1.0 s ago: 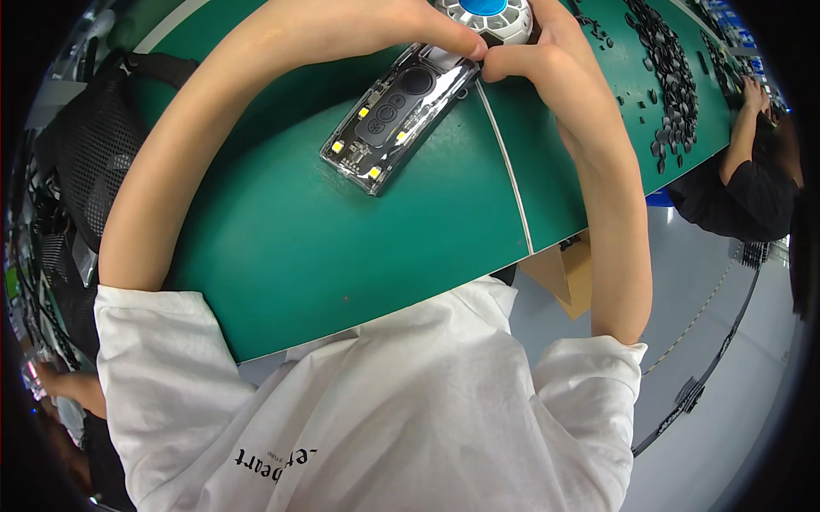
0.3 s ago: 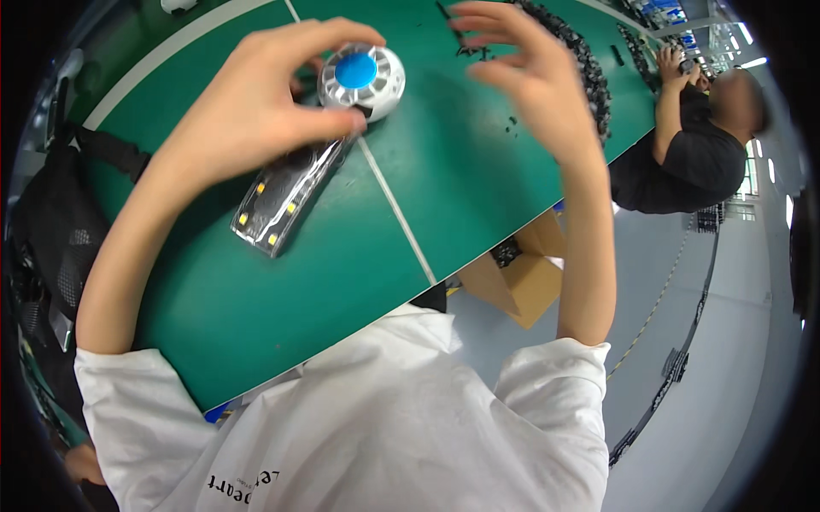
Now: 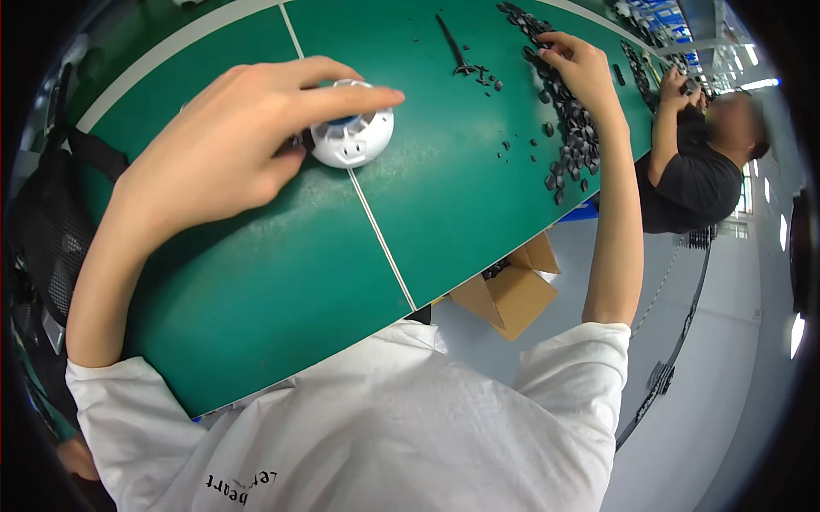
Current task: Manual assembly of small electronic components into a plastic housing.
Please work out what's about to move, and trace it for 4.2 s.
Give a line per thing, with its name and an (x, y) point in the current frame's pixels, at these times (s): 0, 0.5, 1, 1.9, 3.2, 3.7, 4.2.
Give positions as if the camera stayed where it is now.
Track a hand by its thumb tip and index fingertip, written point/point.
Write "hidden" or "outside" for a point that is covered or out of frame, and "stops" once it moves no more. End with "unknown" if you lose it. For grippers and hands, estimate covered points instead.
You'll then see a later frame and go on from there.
handheld fan with white soccer-ball head: (346, 132) (326, 114) (364, 80) (429, 45) (432, 48) (410, 64) (340, 95)
small black plastic patch: hidden (506, 51) (430, 117) (453, 85) (432, 83) (415, 92) hidden
left hand: (286, 152)/(376, 94) (284, 142)/(357, 75) (339, 127)/(416, 47) (430, 80)/(476, 11) (429, 97)/(425, 59) (389, 129)/(437, 55) (347, 143)/(412, 42)
right hand: (553, 49)/(548, 36) (525, 59)/(521, 45) (446, 139)/(451, 107) (471, 106)/(472, 76) (436, 88)/(454, 23) (574, 31)/(565, 19) (562, 31)/(572, 39)

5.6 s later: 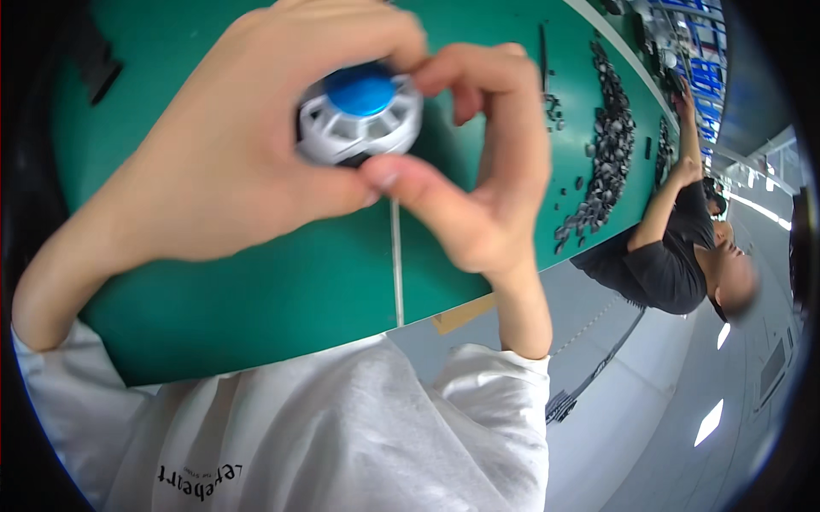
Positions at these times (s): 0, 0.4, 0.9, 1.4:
handheld fan with white soccer-ball head: (359, 113) (331, 125) (274, 31) (306, 29)
small black plastic patch: (355, 161) (322, 176) (268, 106) (227, 49)
left hand: (384, 194)/(417, 114) (334, 208)/(359, 130) (201, 172)/(262, 78) (269, 100)/outside
right hand: (377, 175)/(417, 83) (356, 170)/(386, 70) (583, 48)/(586, 42) (601, 67)/(602, 62)

